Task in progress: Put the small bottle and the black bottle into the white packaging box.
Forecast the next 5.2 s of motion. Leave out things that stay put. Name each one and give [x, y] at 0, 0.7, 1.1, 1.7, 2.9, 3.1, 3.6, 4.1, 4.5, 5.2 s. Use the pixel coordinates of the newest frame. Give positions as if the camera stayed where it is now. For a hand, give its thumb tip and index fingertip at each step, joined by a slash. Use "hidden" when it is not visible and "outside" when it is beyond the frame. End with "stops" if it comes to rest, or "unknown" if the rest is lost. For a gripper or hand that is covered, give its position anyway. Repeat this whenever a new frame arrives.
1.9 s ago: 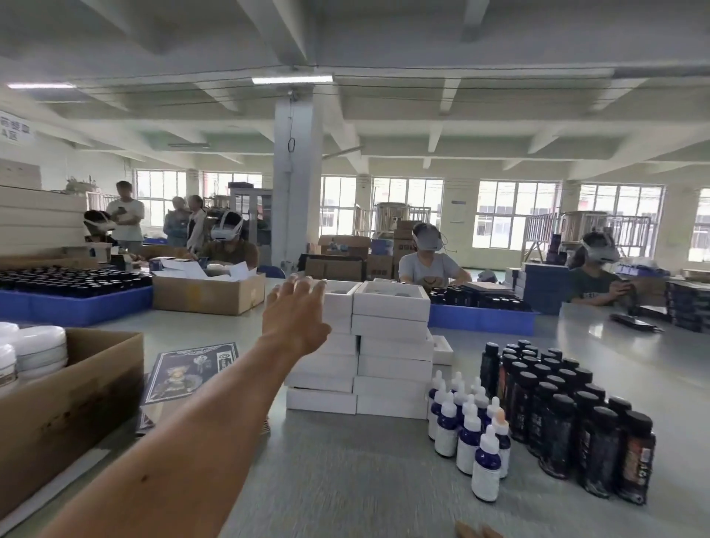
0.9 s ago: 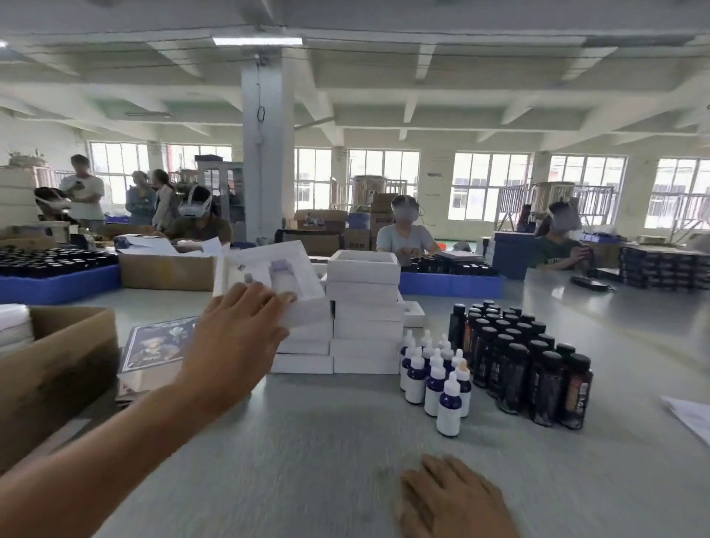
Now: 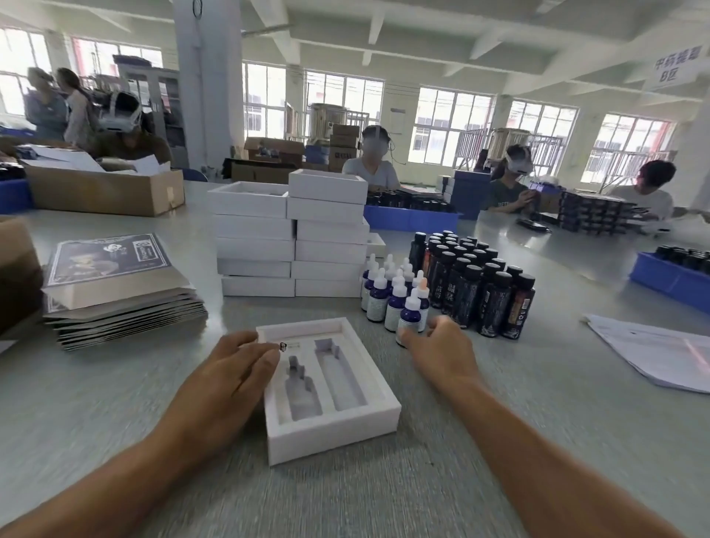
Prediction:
white foam box tray: [326, 385] [358, 410] [342, 414] [343, 411] [383, 398] [383, 397] [378, 403] [363, 404] stops
small blue dropper bottle with white tip: [409, 319] [365, 337] [342, 399] [329, 421] [366, 404] [369, 400] [363, 411] [352, 418] [353, 418] [347, 425]
tall black bottle with orange label: [518, 306] [518, 306] [518, 306] [518, 306] [518, 306] [519, 301] [493, 308] [387, 382] [385, 384] [378, 386]
left hand: [272, 354]/[283, 341] [303, 372]/[316, 360] [304, 377]/[312, 371] [308, 388]/[321, 376] [339, 404]/[363, 369] [340, 401]/[364, 367] [344, 399]/[364, 390] [340, 397]/[357, 382] stops
right hand: [402, 326]/[420, 325] [354, 348]/[372, 341] [331, 405]/[343, 368] [330, 414]/[329, 413] [506, 329]/[516, 315] [512, 326]/[521, 319] [482, 322]/[491, 326] [369, 395]/[385, 362] [373, 408]/[382, 363] [381, 400]/[383, 371]

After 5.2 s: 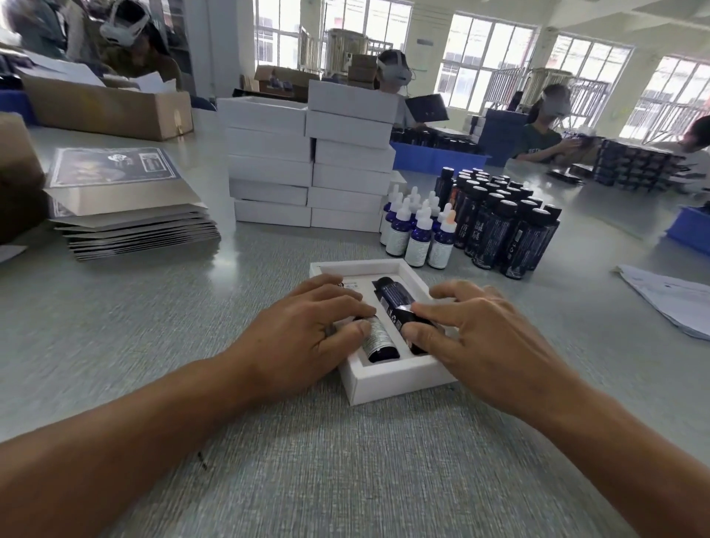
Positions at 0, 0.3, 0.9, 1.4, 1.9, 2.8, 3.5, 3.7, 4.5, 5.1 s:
white foam box tray: [383, 327] [382, 331] [425, 334] [421, 335] [411, 335] [447, 348] [436, 360] [435, 367] [440, 369] [448, 371]
small blue dropper bottle with white tip: [376, 337] [376, 339] [478, 387] stops
tall black bottle with orange label: [403, 311] [401, 308] [446, 304] [459, 296] [442, 302] [469, 317] [470, 330] [467, 338] [477, 346] [473, 346]
navy printed box sleeve: [117, 174] [117, 174] [117, 174] [117, 174] [134, 170] [272, 296] [278, 303] [282, 304] [284, 306] [299, 321]
left hand: [366, 321]/[377, 310] [365, 323]/[375, 312] [410, 316]/[404, 286] [271, 162]/[253, 132] [176, 209]/[174, 177] [218, 267]/[201, 242] [215, 265]/[207, 249] [218, 265]/[210, 249] [223, 264]/[218, 252] [231, 279]/[238, 271]
right hand: [405, 325]/[406, 299] [401, 326]/[403, 302] [444, 334]/[428, 311] [452, 330]/[441, 305] [449, 331]/[438, 302] [478, 336]/[480, 307] [459, 350]/[467, 327] [461, 359]/[453, 321] [473, 359]/[461, 331] [468, 358]/[460, 302]

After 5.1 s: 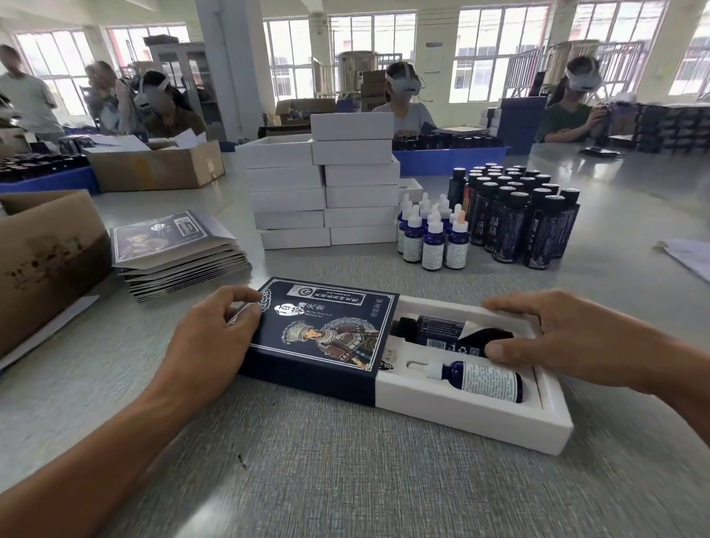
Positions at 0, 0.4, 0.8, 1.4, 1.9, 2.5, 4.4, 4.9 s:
white foam box tray: [466, 366] [466, 366] [452, 358] [449, 355] [451, 350] [450, 348] hidden hidden
navy printed box sleeve: [322, 333] [318, 337] [321, 337] [335, 337] [337, 336] [339, 335] [351, 335] [351, 338]
left hand: [258, 302]/[263, 293] [278, 311]/[268, 285] [287, 314]/[278, 285] [294, 314]/[282, 285] [300, 318]/[285, 285] [303, 318]/[292, 286] [312, 320]/[306, 289] [293, 347]/[289, 312]
right hand: [481, 352]/[472, 299] [519, 334]/[521, 332] [493, 328]/[485, 312] [484, 337]/[472, 337] [474, 341]/[460, 335] [469, 345]/[453, 330] [411, 351]/[410, 297] [385, 399]/[398, 308]

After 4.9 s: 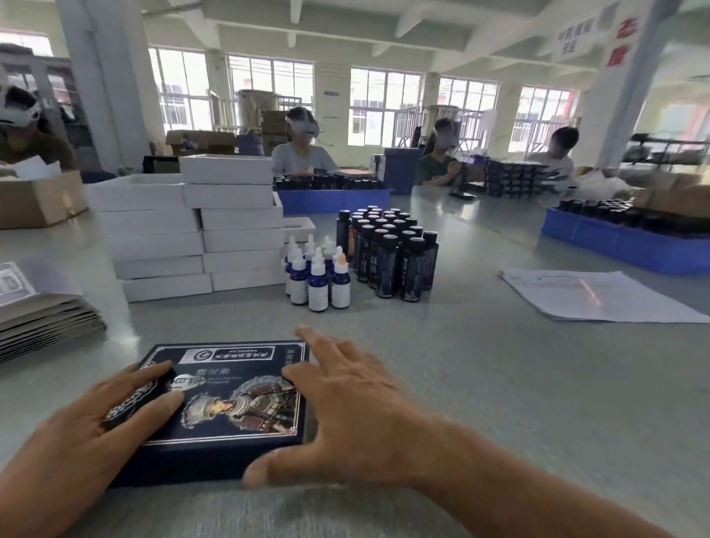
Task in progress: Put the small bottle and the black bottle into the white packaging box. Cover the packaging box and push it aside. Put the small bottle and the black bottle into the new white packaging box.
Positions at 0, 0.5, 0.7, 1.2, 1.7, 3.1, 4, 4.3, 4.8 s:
navy printed box sleeve: [216, 405] hidden hidden hidden hidden [486, 276] stops
small blue dropper bottle with orange tip: [341, 284] [341, 284] [341, 284] [341, 284] [341, 284] [341, 284] [352, 286] stops
white paper sheets: [593, 295] [593, 295] [593, 295] [593, 295] [593, 295] hidden [516, 256] stops

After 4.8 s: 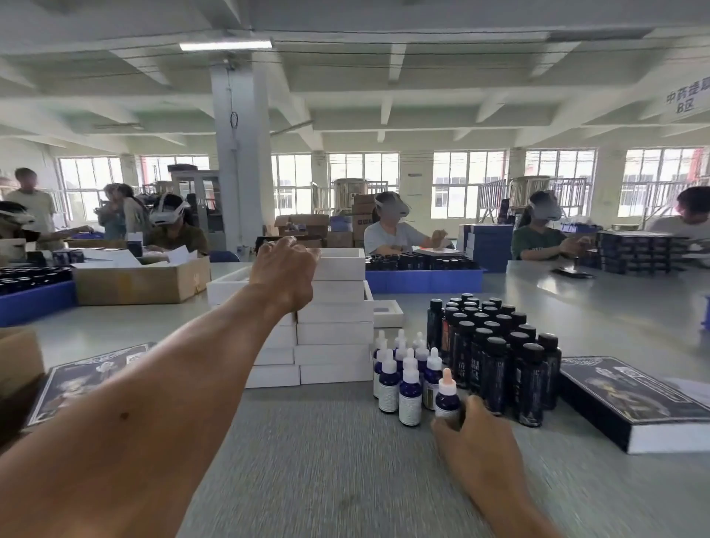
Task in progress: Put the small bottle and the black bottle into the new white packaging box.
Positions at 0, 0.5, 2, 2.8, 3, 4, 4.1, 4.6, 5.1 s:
white foam box tray: [333, 264] [319, 262] outside outside outside outside outside outside outside
small blue dropper bottle with orange tip: [447, 402] [452, 399] [349, 534] outside outside outside outside outside [442, 524]
tall black bottle: [530, 385] [530, 385] [530, 385] [530, 385] [531, 378] [376, 511] [375, 514] [377, 518] [384, 528]
left hand: [299, 277]/[314, 246] [317, 290]/[328, 259] outside/[303, 494] unknown
right hand: [436, 415]/[448, 420] [437, 410]/[454, 417] outside [514, 417]/[534, 416] [510, 396]/[546, 402] [360, 527]/[380, 475] [365, 526]/[377, 467] outside/[382, 496] outside/[382, 492]

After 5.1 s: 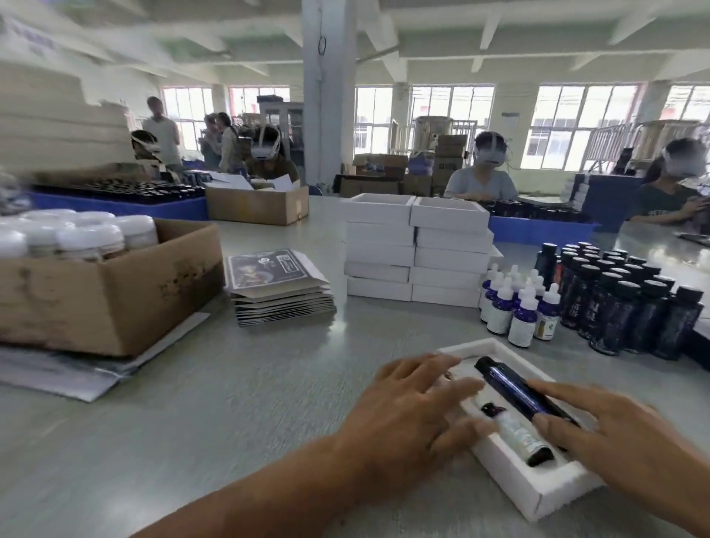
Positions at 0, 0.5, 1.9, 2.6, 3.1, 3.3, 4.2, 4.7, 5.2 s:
white foam box tray: [516, 427] [504, 410] [537, 424] [534, 423] [531, 421] [534, 419] [521, 420] [529, 434] [529, 439]
tall black bottle: [521, 394] [527, 391] [554, 397] [552, 395] [550, 393] [551, 392] [541, 395] [530, 403] [532, 408]
navy printed box sleeve: [270, 271] [271, 270] [373, 345] [366, 348] [365, 350] [366, 349] [356, 346] [382, 360] [381, 359]
left hand: [487, 416]/[482, 372] [276, 287]/[260, 256] [342, 321]/[327, 301] [333, 319]/[321, 310] [333, 321]/[324, 311] [333, 321]/[325, 314] [319, 315]/[311, 307] [340, 325]/[343, 320] [341, 323]/[346, 321]
right hand: [527, 413]/[521, 370] [536, 437]/[532, 384] [568, 427]/[572, 415] [567, 425]/[584, 398] [568, 416]/[583, 391] [570, 412]/[582, 394] [559, 420]/[570, 392] [555, 425]/[557, 399] [575, 438]/[557, 411]

